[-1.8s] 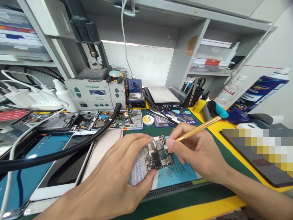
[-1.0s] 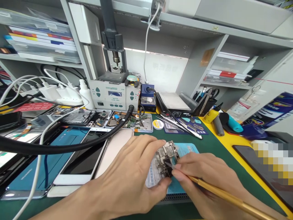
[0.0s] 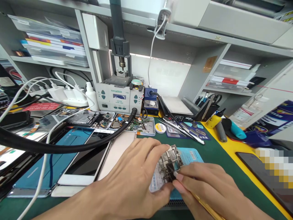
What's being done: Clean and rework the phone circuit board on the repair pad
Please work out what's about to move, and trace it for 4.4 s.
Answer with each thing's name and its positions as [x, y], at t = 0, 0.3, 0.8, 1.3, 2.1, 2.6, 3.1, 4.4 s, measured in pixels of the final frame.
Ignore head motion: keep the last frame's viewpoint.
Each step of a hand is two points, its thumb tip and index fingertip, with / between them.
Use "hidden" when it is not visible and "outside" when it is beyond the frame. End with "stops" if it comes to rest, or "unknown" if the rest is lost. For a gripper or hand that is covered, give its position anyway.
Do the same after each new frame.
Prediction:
gold-handled precision knife: [202, 202] [203, 202] [201, 202] [203, 205] [212, 162] [211, 164] [213, 164] [214, 169]
right hand: [183, 179]/[179, 185] [183, 178]/[179, 186] [182, 179]/[179, 187] [183, 181]/[181, 194] [183, 164]/[186, 174] [182, 166]/[185, 175] [183, 164]/[188, 175] [182, 168]/[184, 177]

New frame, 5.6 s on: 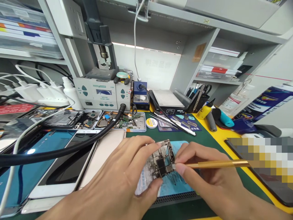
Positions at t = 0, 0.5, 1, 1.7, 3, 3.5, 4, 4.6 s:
gold-handled precision knife: [209, 164] [219, 182] [219, 176] [216, 166] [220, 177] [220, 180] [219, 178] [207, 154]
right hand: [177, 161]/[179, 172] [176, 176]/[175, 178] [177, 172]/[177, 178] [170, 160]/[174, 157] [178, 163]/[181, 175] [177, 164]/[179, 174] [175, 165]/[178, 172] [175, 152]/[179, 161]

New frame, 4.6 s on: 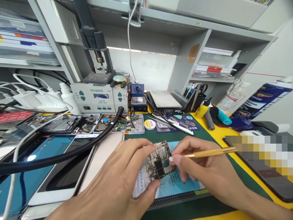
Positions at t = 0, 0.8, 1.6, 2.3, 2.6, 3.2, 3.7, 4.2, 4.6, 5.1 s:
phone circuit board: [160, 160] [160, 160] [159, 161] [155, 160] [154, 160] [154, 160] stops
gold-handled precision knife: [202, 153] [202, 155] [199, 152] [191, 193] [188, 196] [186, 197] [185, 198] [185, 200] [185, 199] [215, 170]
right hand: [171, 153]/[176, 162] [169, 158]/[175, 164] [168, 157]/[173, 165] [166, 178]/[164, 178] [165, 180]/[164, 182] [165, 175]/[161, 183] [169, 174]/[161, 185] [170, 177]/[165, 189] [170, 179]/[165, 190] [172, 164]/[176, 173]

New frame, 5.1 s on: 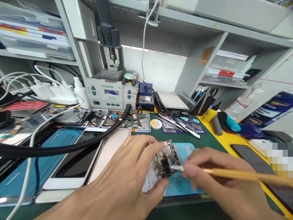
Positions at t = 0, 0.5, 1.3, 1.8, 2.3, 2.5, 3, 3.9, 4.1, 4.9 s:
gold-handled precision knife: [229, 174] [211, 161] [213, 163] [217, 163] [219, 165] [220, 166] [221, 170] [227, 176] [232, 185] [221, 166]
right hand: [182, 164]/[186, 174] [175, 172]/[182, 172] [177, 172]/[180, 173] [181, 170]/[185, 172] [182, 164]/[188, 172] [183, 164]/[189, 170] [181, 169]/[187, 175] stops

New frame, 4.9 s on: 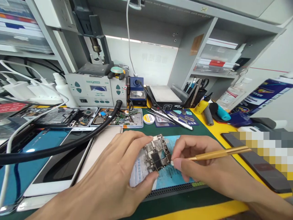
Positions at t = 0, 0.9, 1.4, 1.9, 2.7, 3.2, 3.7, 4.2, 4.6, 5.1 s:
gold-handled precision knife: [208, 156] [207, 161] [211, 165] [214, 191] [204, 195] [202, 196] [197, 196] [202, 196] [197, 196] [200, 195]
right hand: [173, 162]/[179, 168] [170, 169]/[174, 174] [171, 161]/[173, 168] [173, 170]/[173, 178] [175, 170]/[170, 180] [174, 171]/[170, 183] [174, 173]/[170, 183] [174, 169]/[170, 181] [172, 172]/[170, 181] [173, 168]/[170, 177]

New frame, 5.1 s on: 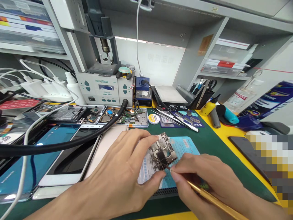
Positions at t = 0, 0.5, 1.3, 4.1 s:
phone circuit board: [163, 152] [162, 152] [163, 152] [176, 162]
gold-handled precision knife: [209, 197] [208, 196] [208, 196] [205, 128]
right hand: [180, 168]/[177, 177] [181, 170]/[177, 180] [181, 170]/[177, 179] [183, 133]/[183, 142]

